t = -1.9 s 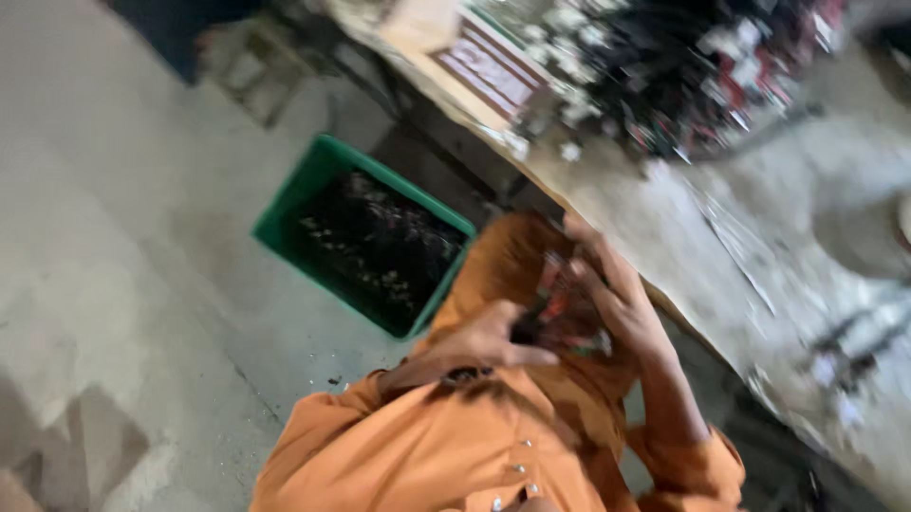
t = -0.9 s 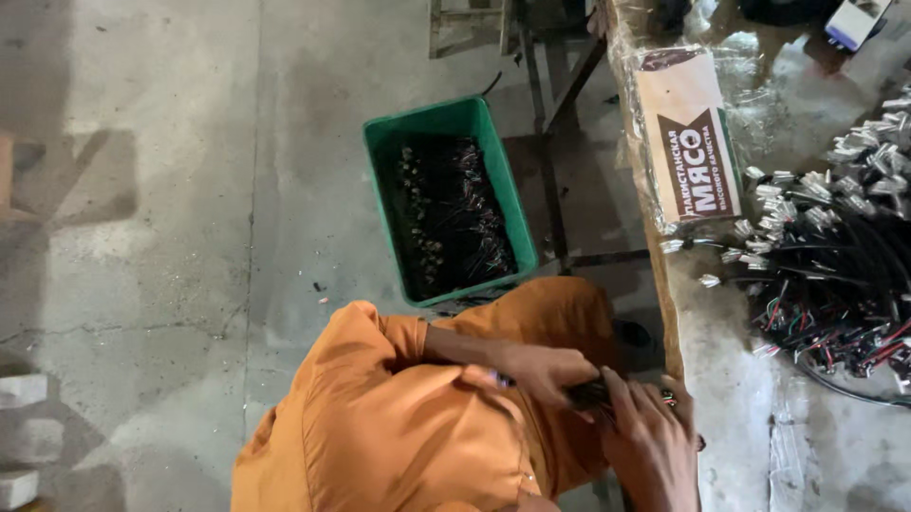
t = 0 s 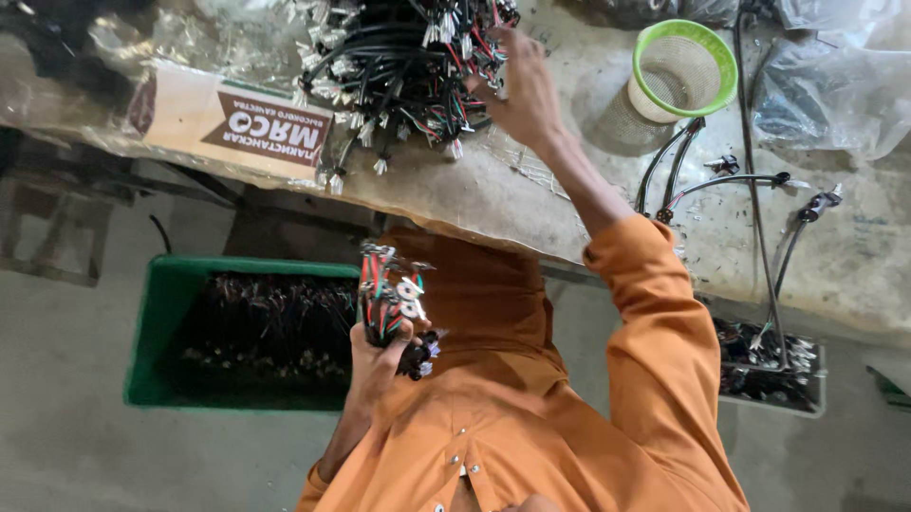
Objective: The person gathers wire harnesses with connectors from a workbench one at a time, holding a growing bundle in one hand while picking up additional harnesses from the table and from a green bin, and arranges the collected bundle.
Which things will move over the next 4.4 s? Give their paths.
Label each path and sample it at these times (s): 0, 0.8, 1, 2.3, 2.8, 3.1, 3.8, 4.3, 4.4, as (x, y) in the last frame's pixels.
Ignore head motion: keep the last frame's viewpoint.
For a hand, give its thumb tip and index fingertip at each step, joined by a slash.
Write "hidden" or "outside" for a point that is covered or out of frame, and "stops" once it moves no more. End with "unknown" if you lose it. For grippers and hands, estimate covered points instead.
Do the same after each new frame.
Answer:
bundle of wire harnesses: (390, 316) (412, 255) (413, 263) (477, 257) (460, 266) (460, 268) (450, 292) (401, 290) (409, 285)
black wire harness: hidden hidden hidden (601, 143) (601, 121) (573, 259) (492, 264) hidden hidden
black wire harness: hidden hidden hidden hidden hidden hidden hidden (717, 90) (746, 112)
left hand: (412, 321)/(417, 321) (435, 257)/(443, 254) (435, 269)/(445, 272) (504, 263)/(498, 242) (483, 266)/(490, 251) (487, 276)/(475, 240) (469, 307)/(466, 298) (427, 286)/(428, 292) (441, 288)/(436, 296)
right hand: (472, 79)/(496, 36) (671, 104)/(666, 103) (582, 100)/(598, 40) (643, 198)/(646, 196) (640, 179)/(631, 166) (630, 262)/(635, 258) (608, 234)/(597, 204) (811, 102)/(828, 103) (814, 121)/(819, 129)

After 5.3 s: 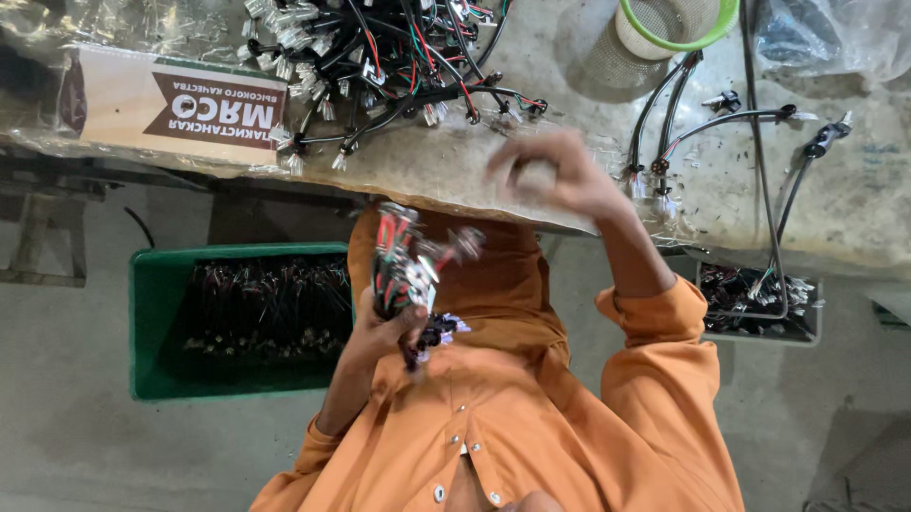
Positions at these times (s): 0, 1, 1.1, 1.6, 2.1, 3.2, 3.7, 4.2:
bundle of wire harnesses: (403, 284) (392, 285) (396, 288) (378, 290) (331, 287) (371, 283) (372, 281) (334, 275)
black wire harness: hidden (453, 239) (469, 253) (441, 303) (432, 239) (403, 304) hidden hidden
left hand: (426, 309)/(421, 309) (418, 311)/(407, 279) (423, 319)/(419, 295) (407, 319)/(399, 298) (364, 299)/(362, 291) (408, 311)/(401, 310) (403, 297)/(340, 241) (367, 281)/(372, 281)
right hand: (508, 192)/(494, 173) (471, 326)/(454, 301) (464, 338)/(443, 318) (474, 302)/(470, 270) (476, 303)/(467, 301) (440, 326)/(430, 305) (452, 129)/(451, 93) (622, 134)/(627, 136)

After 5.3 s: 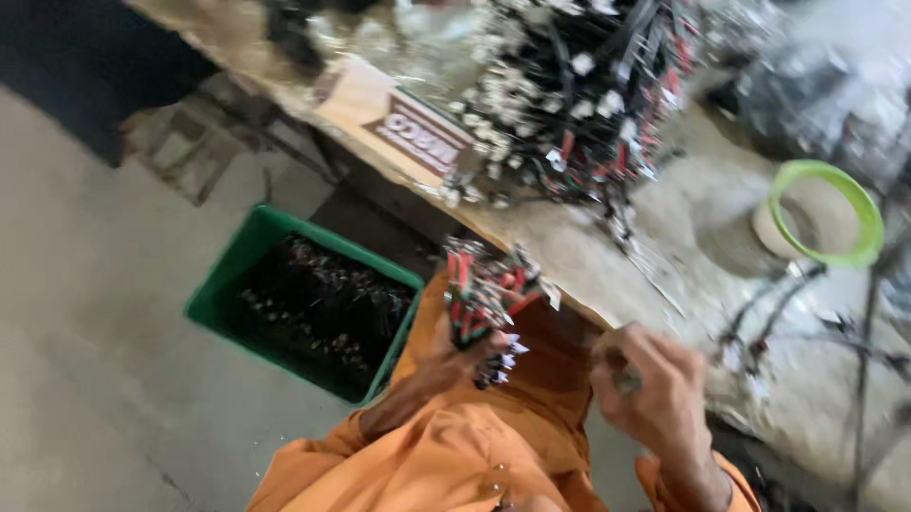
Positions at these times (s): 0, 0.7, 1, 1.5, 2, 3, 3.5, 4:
bundle of wire harnesses: (478, 306) (504, 298) (493, 306) (466, 293) (513, 306) (527, 331) (511, 326) (516, 331)
black wire harness: hidden hidden hidden (729, 166) (809, 203) (573, 324) (554, 317) hidden
black wire harness: hidden hidden hidden (665, 251) (757, 283) hidden hidden (674, 362)
left hand: (507, 335)/(508, 307) (515, 338)/(510, 332) (516, 328)/(507, 336) (492, 304)/(485, 302) (534, 333)/(530, 331) (545, 338)/(538, 335) (528, 340)/(523, 324) (535, 340)/(531, 322)
right hand: (609, 354)/(602, 345) (606, 341)/(596, 330) (633, 157)/(655, 146) (780, 230)/(782, 233) (858, 251)/(871, 256) (610, 318)/(639, 284) (589, 328)/(611, 289) (555, 343)/(607, 292)

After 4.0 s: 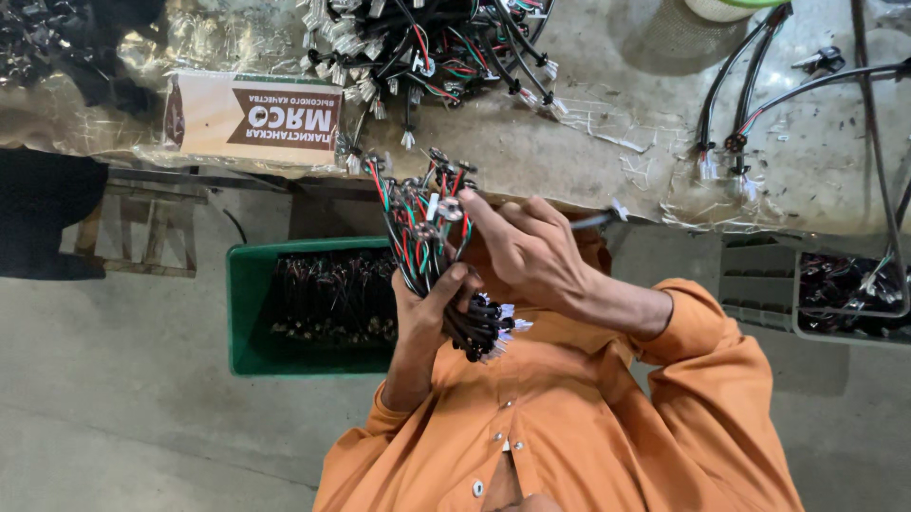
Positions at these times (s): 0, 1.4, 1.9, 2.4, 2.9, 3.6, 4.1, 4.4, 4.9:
bundle of wire harnesses: (438, 266) (476, 222) (480, 217) (486, 218) (482, 224) (423, 231) (427, 234) (419, 236) (417, 229)
black wire harness: (576, 225) (530, 229) hidden hidden hidden hidden hidden hidden hidden
left hand: (459, 265)/(450, 250) (514, 235)/(514, 234) (516, 239)/(518, 229) (520, 238)/(514, 218) (518, 240)/(513, 241) (432, 222)/(430, 220) (423, 213)/(422, 200) (413, 215)/(410, 192) (427, 210)/(417, 199)
right hand: (466, 263)/(478, 195) (568, 217)/(572, 203) (570, 200)/(561, 162) (582, 199)/(576, 177) (574, 211)/(572, 114) (500, 288)/(483, 235) (525, 209)/(482, 188) (509, 229)/(480, 219) (513, 213)/(465, 211)

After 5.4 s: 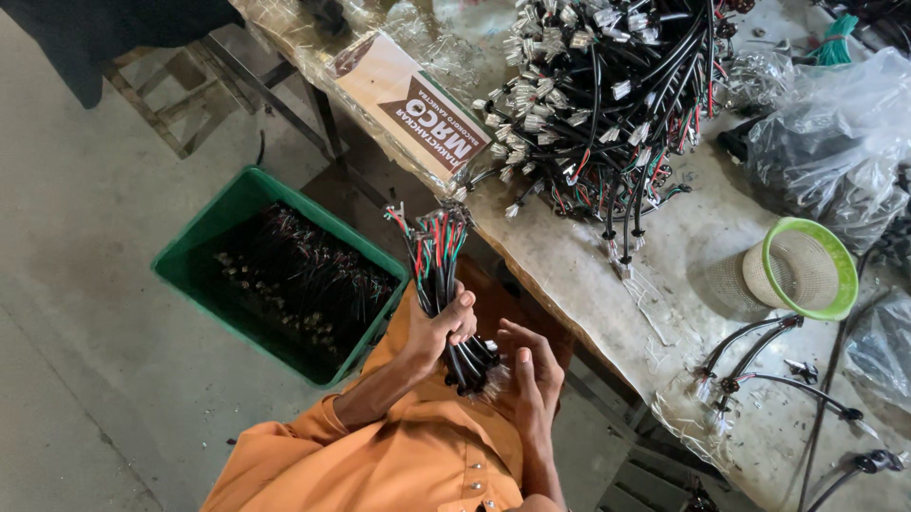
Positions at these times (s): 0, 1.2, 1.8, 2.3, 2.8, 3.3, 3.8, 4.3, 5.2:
bundle of wire harnesses: (446, 299) (409, 306) (431, 311) (455, 328) (454, 317) (482, 354) (510, 370) (504, 340) (480, 322)
black wire harness: (639, 192) (648, 227) (658, 297) (540, 339) (543, 323) hidden hidden hidden hidden
left hand: (470, 296)/(458, 300) (436, 310)/(422, 302) (451, 316)/(443, 308) (477, 334)/(467, 325) (480, 333)/(470, 327) (478, 403)/(505, 380) (502, 419)/(532, 396) (522, 381)/(513, 371) (503, 354)/(497, 353)
right hand: (519, 348)/(508, 328) (641, 268)/(656, 255) (649, 348)/(638, 347) (569, 412)/(560, 424) (528, 409)/(525, 419) (534, 390)/(555, 347) (551, 389)/(589, 346) (547, 390)/(581, 342) (537, 387)/(562, 385)

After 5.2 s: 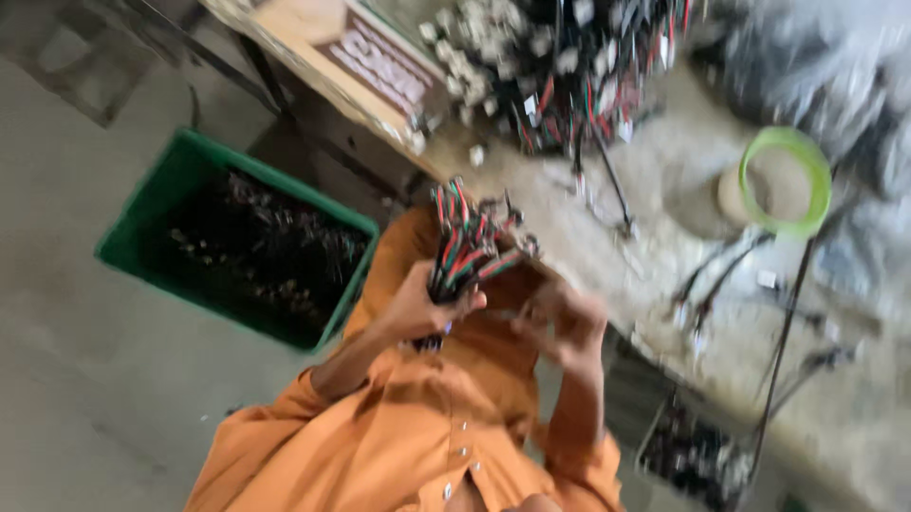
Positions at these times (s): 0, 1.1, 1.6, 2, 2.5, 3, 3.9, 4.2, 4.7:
bundle of wire harnesses: (455, 270) (387, 281) (468, 269) (470, 301) (480, 340) (373, 308) (504, 317) (497, 320) (483, 328)
black wire harness: (612, 178) (620, 184) (496, 279) (458, 350) hidden hidden hidden hidden hidden
black wire harness: hidden hidden hidden (639, 138) (639, 138) (639, 138) (592, 360) (558, 354) hidden
left hand: (480, 297)/(475, 297) (412, 299)/(397, 290) (491, 281)/(484, 270) (487, 361)/(482, 333) (461, 387)/(484, 348) (398, 324)/(380, 314) (529, 318)/(514, 321) (523, 332)/(518, 317) (499, 363)/(484, 356)
right hand: (514, 323)/(537, 319) (641, 246)/(659, 249) (493, 373)/(491, 368) (549, 338)/(552, 316) (576, 358)/(599, 352) (620, 229)/(632, 202) (532, 462)/(534, 449) (630, 358)/(623, 327) (614, 340)/(636, 332)

